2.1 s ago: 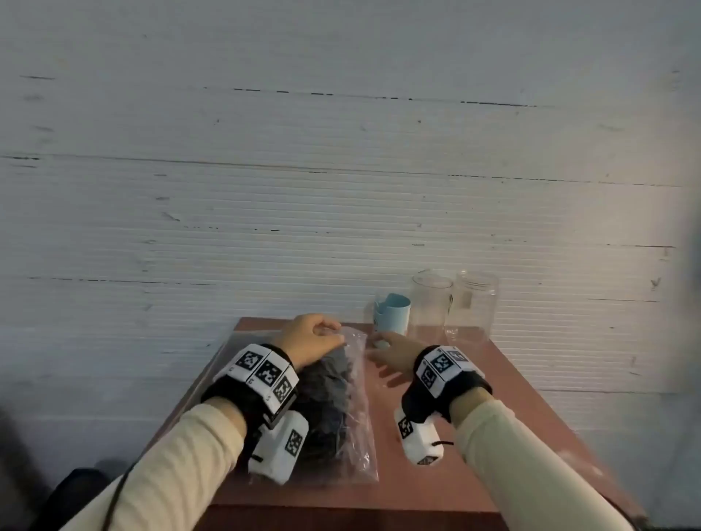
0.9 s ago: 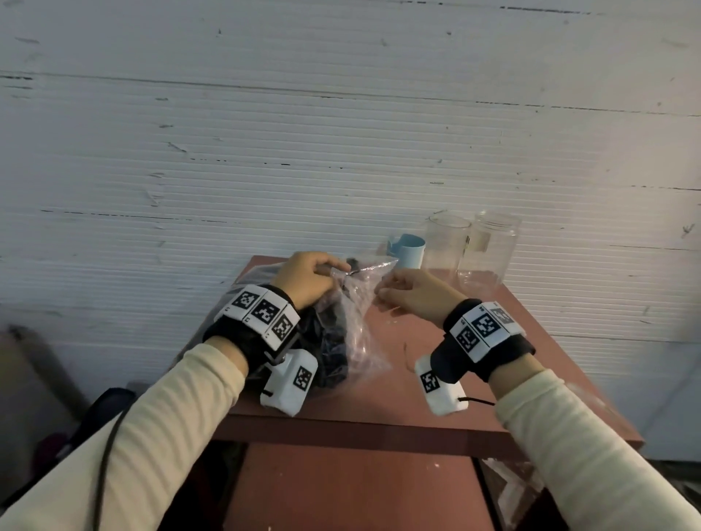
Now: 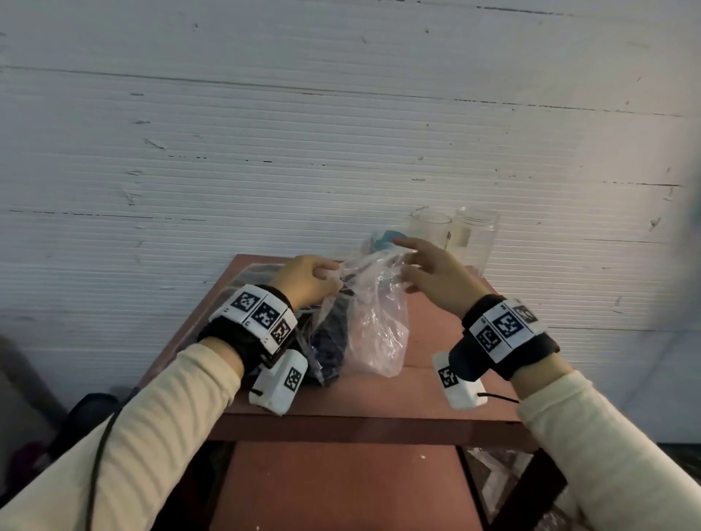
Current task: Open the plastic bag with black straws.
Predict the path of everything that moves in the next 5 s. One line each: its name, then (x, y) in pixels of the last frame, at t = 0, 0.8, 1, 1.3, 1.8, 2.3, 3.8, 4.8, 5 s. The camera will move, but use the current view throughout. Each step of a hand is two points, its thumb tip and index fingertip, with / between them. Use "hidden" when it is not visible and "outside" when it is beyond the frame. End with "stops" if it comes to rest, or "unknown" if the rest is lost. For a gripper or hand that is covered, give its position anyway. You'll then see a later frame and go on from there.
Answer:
clear plastic bag of black straws: (320, 326) (327, 327) (326, 327) (331, 326) (384, 342) (378, 340) (341, 334) (317, 322) (320, 325)
left hand: (340, 280)/(339, 262) (359, 261)/(361, 240) (361, 266)/(363, 247) (373, 268)/(373, 251) (448, 269)/(442, 264) (433, 285)/(421, 272) (381, 297)/(374, 268) (301, 284)/(324, 255) (296, 282)/(325, 272)
right hand: (403, 267)/(390, 240) (395, 275)/(385, 269) (381, 267)/(378, 261) (407, 277)/(400, 268) (451, 291)/(451, 285) (430, 295)/(426, 284) (437, 334)/(411, 280) (395, 302)/(381, 275) (391, 305)/(367, 259)

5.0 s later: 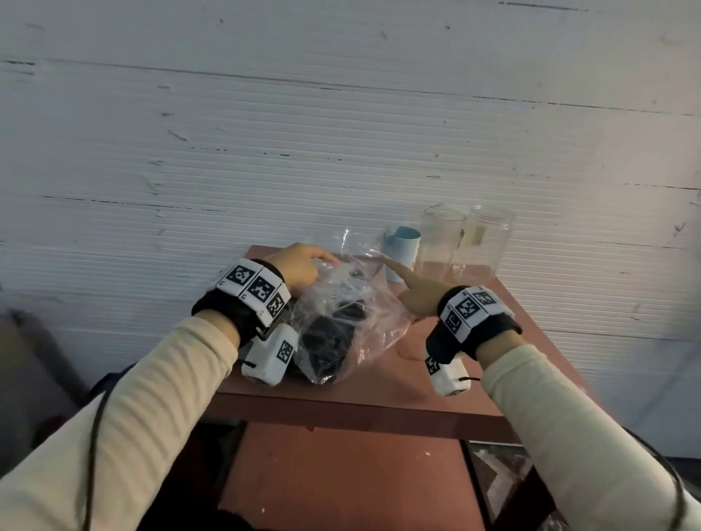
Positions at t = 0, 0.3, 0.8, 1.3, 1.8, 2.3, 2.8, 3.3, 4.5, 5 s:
clear plastic bag of black straws: (332, 315) (329, 315) (322, 316) (340, 273) (351, 281) (349, 286) (352, 294) (355, 304) (354, 246) (353, 253)
left hand: (311, 273)/(339, 264) (331, 249)/(333, 260) (293, 276)/(317, 261) (309, 225)/(325, 195) (326, 240)/(326, 225) (323, 245)/(318, 231) (310, 247)/(327, 255) (303, 277)/(305, 275) (325, 256)/(306, 207) (338, 232)/(310, 201)
right hand: (403, 299)/(381, 253) (375, 284)/(374, 260) (362, 299)/(356, 258) (379, 257)/(385, 196) (391, 229)/(382, 234) (394, 222)/(394, 219) (397, 244)/(397, 243) (407, 281)/(415, 288) (394, 235)/(389, 217) (409, 237)/(406, 198)

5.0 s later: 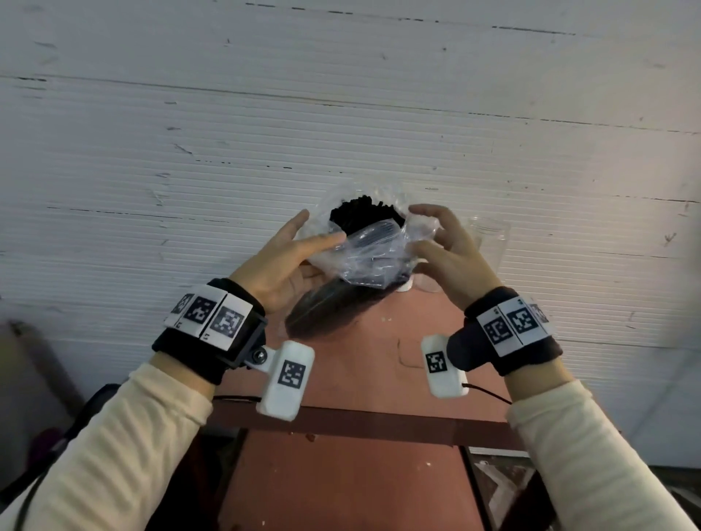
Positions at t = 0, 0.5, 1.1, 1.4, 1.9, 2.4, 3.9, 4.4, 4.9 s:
clear plastic bag of black straws: (356, 263) (348, 266) (337, 275) (334, 277) (353, 284) (349, 290) (355, 308) (352, 310) (353, 315)
left hand: (343, 242)/(314, 212) (339, 262)/(305, 220) (327, 272)/(285, 219) (332, 284)/(278, 230) (341, 311)/(314, 262) (304, 263)/(303, 258) (306, 246)/(326, 232) (335, 246)/(331, 244) (321, 247)/(328, 240)
right hand: (410, 247)/(406, 210) (398, 243)/(399, 221) (374, 246)/(375, 207) (363, 265)/(370, 239) (404, 241)/(404, 227) (393, 247)/(391, 257) (379, 233)/(381, 241) (370, 241)/(374, 252) (365, 247)/(372, 254)

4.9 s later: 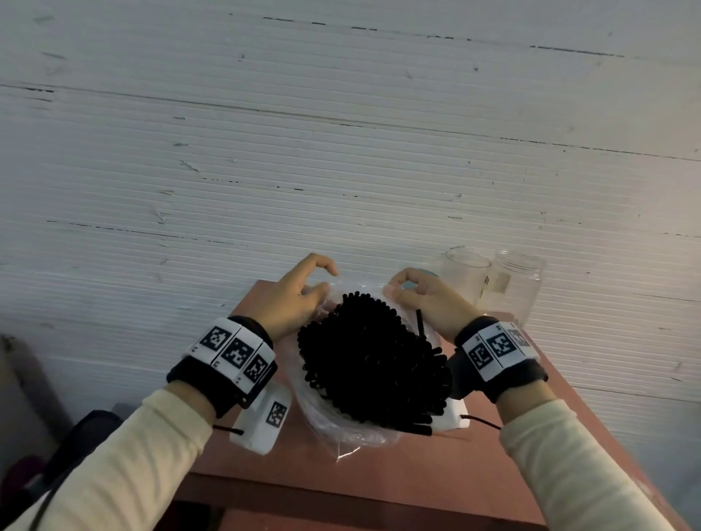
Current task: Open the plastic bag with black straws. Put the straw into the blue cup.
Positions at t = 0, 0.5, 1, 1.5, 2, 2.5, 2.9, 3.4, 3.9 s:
clear plastic bag of black straws: (364, 367) (346, 365) (362, 340) (364, 341) (369, 346) (374, 347) (371, 342) (322, 302) (329, 315)
left hand: (330, 284)/(339, 277) (304, 286)/(323, 298) (298, 279)/(300, 284) (325, 328)/(311, 275) (346, 326)/(320, 273) (358, 317)/(334, 271) (336, 293)/(327, 256) (316, 256)/(325, 229) (324, 265)/(328, 240)
right hand: (381, 286)/(388, 294) (418, 330)/(405, 300) (429, 282)/(422, 275) (414, 317)/(416, 287) (374, 264)/(369, 243) (362, 279)/(351, 247) (375, 263)/(357, 241) (350, 283)/(366, 251) (401, 280)/(392, 295)

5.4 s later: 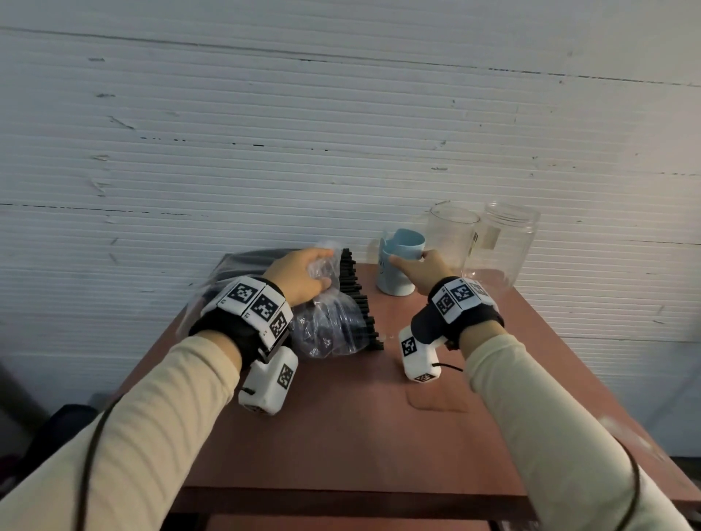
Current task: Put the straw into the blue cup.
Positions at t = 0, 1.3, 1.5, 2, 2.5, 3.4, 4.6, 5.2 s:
clear plastic bag of black straws: (307, 310) (304, 326) (299, 328) (289, 333) (287, 333) (288, 329) (297, 338) (273, 326)
light blue cup: (400, 262) (458, 317) (475, 317) stops
handful of black straws: hidden hidden hidden hidden hidden (348, 288) (374, 295) (522, 242)
left hand: (330, 280)/(332, 249) (319, 314)/(339, 272) (303, 299)/(330, 261) (277, 293)/(301, 266) (282, 289)/(299, 259) (299, 282)/(302, 253) (332, 279)/(328, 233) (502, 271)/(479, 276)
right hand: (388, 257)/(416, 259) (452, 291)/(496, 258) (391, 280)/(393, 259) (322, 305)/(319, 297) (326, 305)/(317, 291) (355, 286)/(346, 278) (394, 290)/(384, 283) (545, 208)/(534, 168)

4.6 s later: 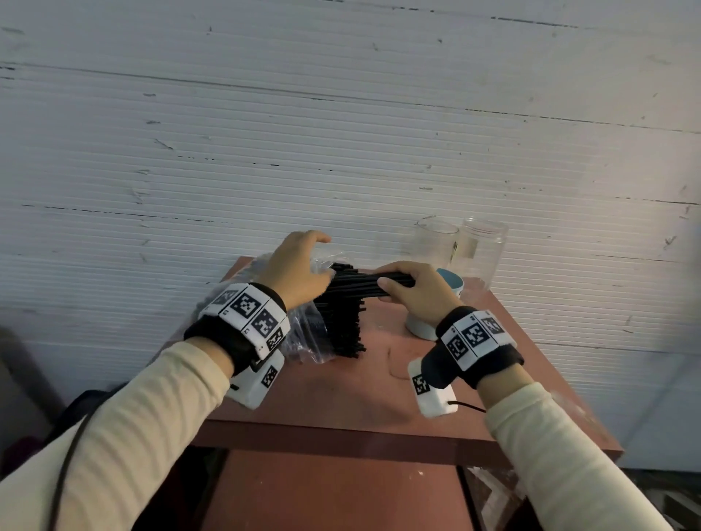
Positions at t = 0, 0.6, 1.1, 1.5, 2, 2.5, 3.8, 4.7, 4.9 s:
clear plastic bag of black straws: (301, 315) (283, 304) (283, 304) (283, 304) (283, 304) (283, 304) (283, 304) (286, 317) (289, 307)
light blue cup: (436, 301) (436, 301) (436, 301) (436, 301) (437, 303) (438, 305) (458, 316) stops
handful of black straws: (364, 285) (471, 240) (438, 307) (446, 289) (502, 266) (528, 201) (453, 271) stops
left hand: (330, 269)/(328, 234) (458, 264)/(442, 267) (465, 341)/(452, 333) (475, 305)/(453, 324) (526, 311)/(507, 295) (455, 313)/(418, 274) (467, 326)/(440, 285) (284, 291)/(309, 268) (289, 267)/(317, 247)
right hand: (380, 280)/(372, 275) (477, 213)/(472, 186) (438, 261)/(434, 248) (447, 254)/(486, 199) (468, 259)/(468, 262) (503, 191)/(511, 199) (466, 244)/(478, 234) (310, 310)/(308, 296) (318, 293)/(317, 285)

